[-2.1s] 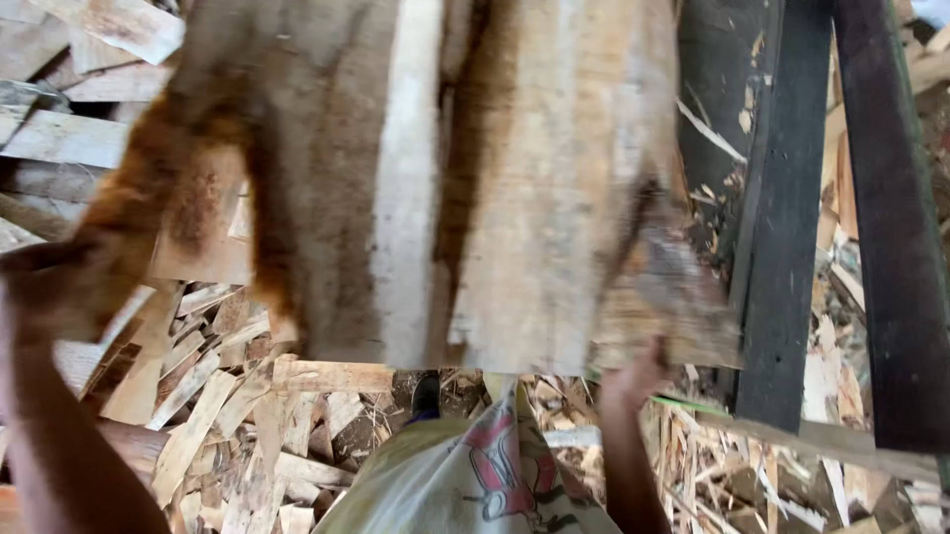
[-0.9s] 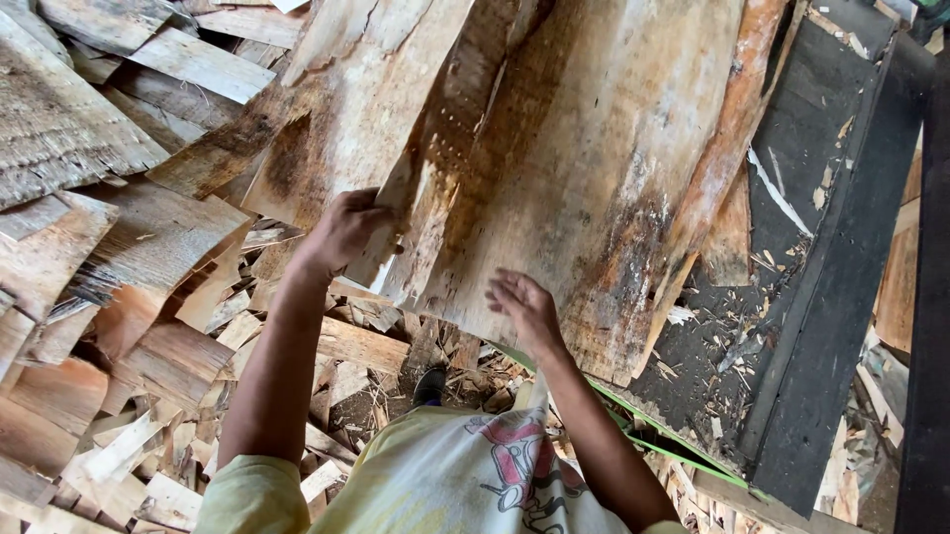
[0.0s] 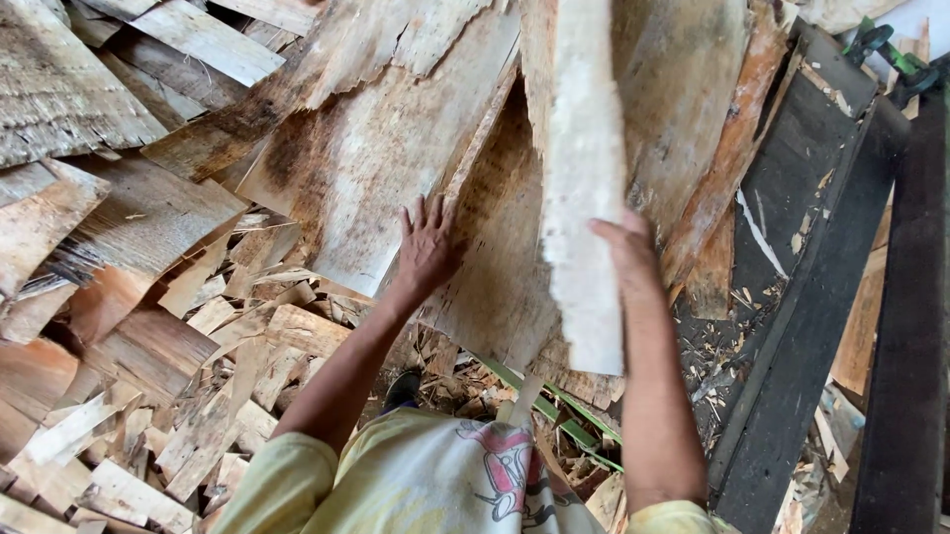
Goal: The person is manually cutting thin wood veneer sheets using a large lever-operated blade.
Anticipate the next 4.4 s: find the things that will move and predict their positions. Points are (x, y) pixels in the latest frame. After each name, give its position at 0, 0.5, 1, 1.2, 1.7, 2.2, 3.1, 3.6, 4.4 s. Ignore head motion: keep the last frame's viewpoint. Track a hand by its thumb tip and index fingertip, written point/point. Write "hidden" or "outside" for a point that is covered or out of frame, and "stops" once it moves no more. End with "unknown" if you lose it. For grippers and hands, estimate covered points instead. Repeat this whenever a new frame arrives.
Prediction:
large stained veneer sheet: (475, 178) (475, 178) (475, 178) (475, 178) (475, 178) (475, 178) (475, 178) (453, 175) (448, 136)
long pale and brown veneer strip: (582, 171) (512, 181) (439, 183) (405, 205) (486, 227) (560, 252) (532, 265) (564, 214) (479, 178)
left hand: (474, 242)/(457, 200) (455, 247)/(446, 210) (431, 245)/(426, 209) (435, 239)/(430, 207) (442, 240)/(430, 202) (409, 227)/(431, 181) (485, 388)/(476, 380) (423, 225)/(421, 206) (406, 226)/(410, 223)
right hand: (588, 221)/(590, 196) (483, 270)/(497, 251) (425, 277)/(427, 271) (390, 303)/(401, 314) (489, 324)/(484, 313) (557, 367)/(563, 356) (485, 402)/(497, 351) (545, 293)/(579, 290) (448, 214)/(493, 187)

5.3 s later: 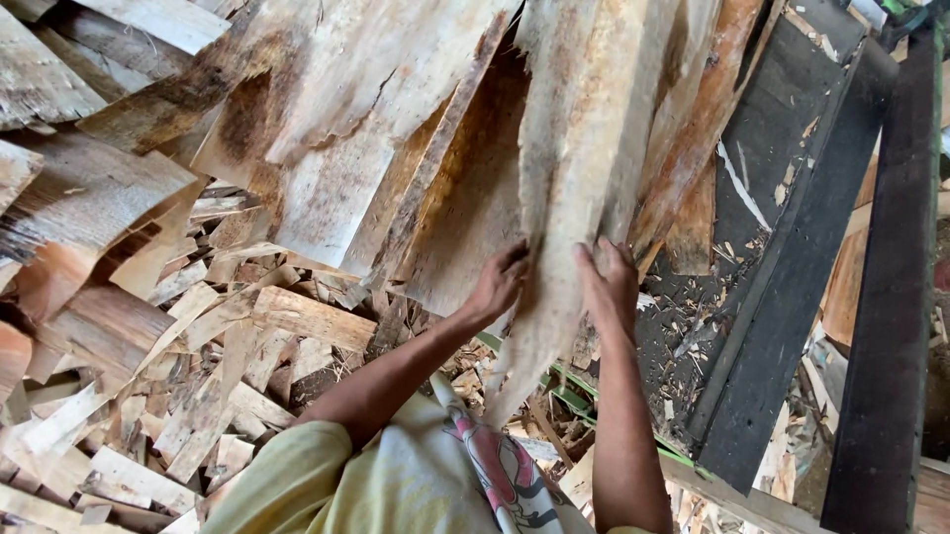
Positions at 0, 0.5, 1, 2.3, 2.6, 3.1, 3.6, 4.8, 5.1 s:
long pale and brown veneer strip: (579, 156) (601, 141) (695, 58) (638, 264) (591, 302) (675, 339) (727, 336) (755, 346) (754, 334)
green lever blade with black handle: (891, 297) (891, 297) (891, 297) (891, 297) (891, 297) (891, 297) (891, 297) (915, 440) outside
left hand: (520, 262)/(524, 239) (503, 247)/(516, 221) (482, 195)/(462, 173) (570, 368)/(569, 362) (539, 384)/(547, 391) (610, 389)/(614, 395) (673, 370)/(669, 361) (691, 373)/(699, 383) (692, 354)/(702, 356)
right hand: (579, 252)/(605, 237) (566, 226)/(592, 209) (738, 89)/(745, 60) (643, 462)/(660, 450) (542, 508)/(551, 478) (557, 495)/(583, 482) (640, 500)/(658, 491) outside outside

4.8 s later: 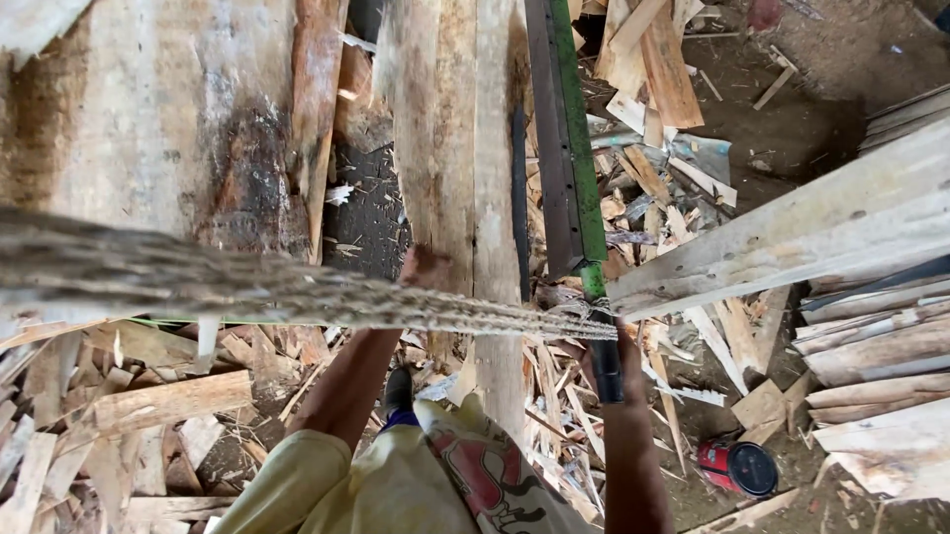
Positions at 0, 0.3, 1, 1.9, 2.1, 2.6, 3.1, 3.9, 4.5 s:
long pale and brown veneer strip: (460, 163) (473, 154) (480, 135) (469, 164) (461, 170) (450, 208) (443, 226) (432, 198) (418, 151)
green lever blade with black handle: (564, 148) (565, 136) (559, 133) (545, 173) (556, 162) (545, 153) stops
left hand: (429, 222)/(443, 226) (441, 206)/(448, 202) (467, 200)/(458, 195) (460, 202)/(448, 193) (446, 216)/(434, 213) (431, 251)/(412, 231) (491, 270)/(473, 235) (480, 274)/(458, 235) (429, 260)/(423, 242)
right hand: (632, 349)/(598, 307) (597, 334)/(593, 300) (579, 337)/(584, 314) (548, 347)/(557, 330) (565, 334)/(567, 313) (534, 382)/(527, 366) (501, 350)/(500, 357) (552, 419)/(555, 410) (449, 343)/(461, 315)

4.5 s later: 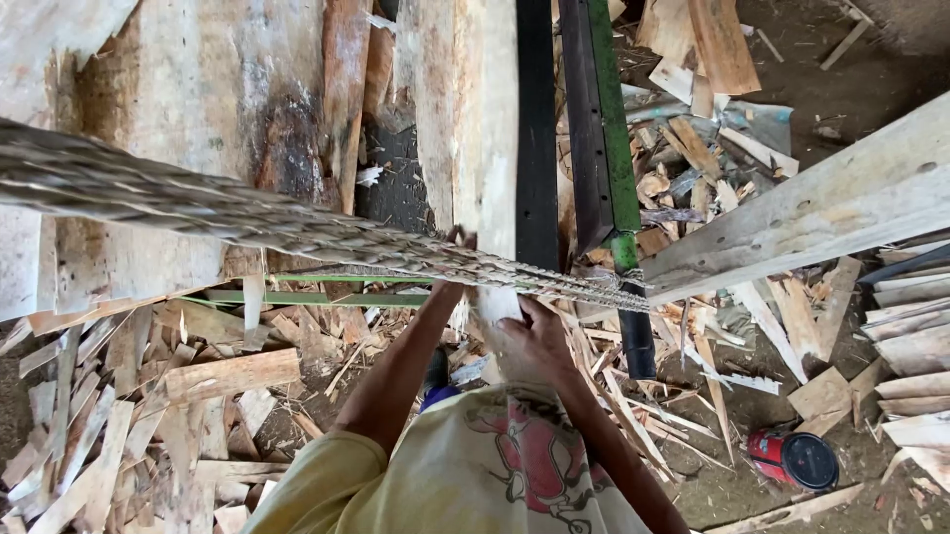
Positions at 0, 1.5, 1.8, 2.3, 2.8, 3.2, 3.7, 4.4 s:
long pale and brown veneer strip: (468, 133) (510, 129) (498, 125) (476, 146) (488, 143) (500, 143) (504, 148) (506, 167)
left hand: (474, 243)/(468, 225) (500, 147)/(499, 125) (459, 171)/(462, 164) (445, 225)/(446, 211) (455, 201)/(460, 166) (454, 201)/(454, 172) (447, 201)/(455, 166) (471, 209)/(468, 190)
right hand: (499, 321)/(509, 295) (478, 347)/(484, 320) (471, 349)/(473, 306) (596, 331)/(589, 316) (602, 328)/(613, 285) (601, 324)/(614, 285) (603, 327)/(613, 299) (613, 338)/(616, 310)

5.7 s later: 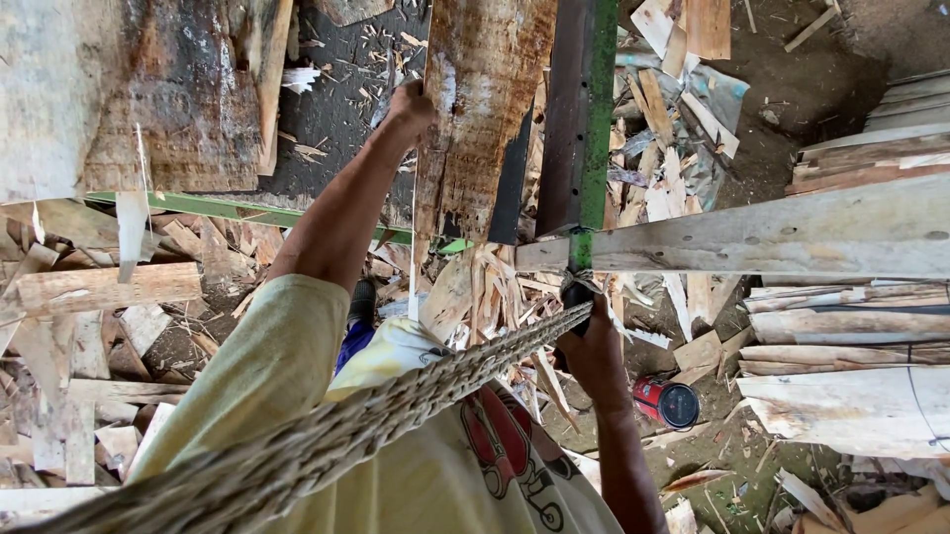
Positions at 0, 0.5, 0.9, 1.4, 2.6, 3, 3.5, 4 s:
long pale and brown veneer strip: (478, 104) (482, 100) (465, 81) (458, 73) (457, 101) (438, 71) outside (250, 86)
green lever blade with black handle: (582, 126) (554, 133) (563, 121) (587, 121) (587, 121) (587, 121) (587, 121) (572, 138)
left hand: (439, 113)/(430, 88) (442, 129)/(434, 84) (425, 124)/(426, 112) (419, 79)/(424, 70) (430, 102)/(424, 102) (398, 19)/(384, 23) outside (280, 119)/(284, 112)
right hand: (563, 327)/(572, 307) (519, 316)/(534, 304) (528, 315)/(540, 303) (561, 327)/(536, 304) (472, 345)/(494, 324) (463, 347)/(486, 324) (492, 302)/(530, 284) (562, 332)/(571, 282)

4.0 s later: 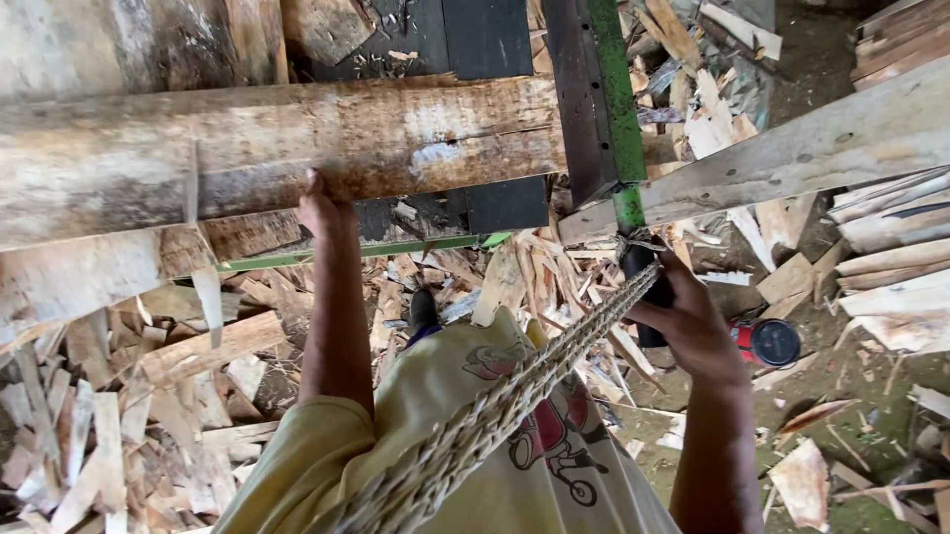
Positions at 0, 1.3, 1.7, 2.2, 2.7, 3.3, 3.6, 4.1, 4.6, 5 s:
long pale and brown veneer strip: (282, 151) (304, 140) (278, 164) (420, 144) (443, 142) (433, 132) (433, 125) (438, 144) (438, 157) (439, 164)
green lever blade with black handle: (597, 104) (576, 121) (590, 92) (580, 90) (595, 114) (572, 89) (568, 90) (574, 106) (578, 129) (579, 130)
left hand: (314, 173)/(316, 165) (328, 143)/(326, 141) (309, 177)/(299, 169) (371, 99)/(375, 105) (410, 220)/(378, 200) (404, 261)/(415, 245) (429, 267)/(429, 254) (426, 255)/(419, 245) (424, 260)/(407, 233) (413, 247)/(412, 243)
right hand: (638, 294)/(633, 244) (580, 277)/(589, 252) (610, 273)/(628, 230) (602, 286)/(620, 245) (607, 279)/(621, 255) (591, 275)/(596, 255) (583, 285)/(608, 266) (582, 281)/(600, 255) (582, 281)/(593, 244) (583, 276)/(599, 239)

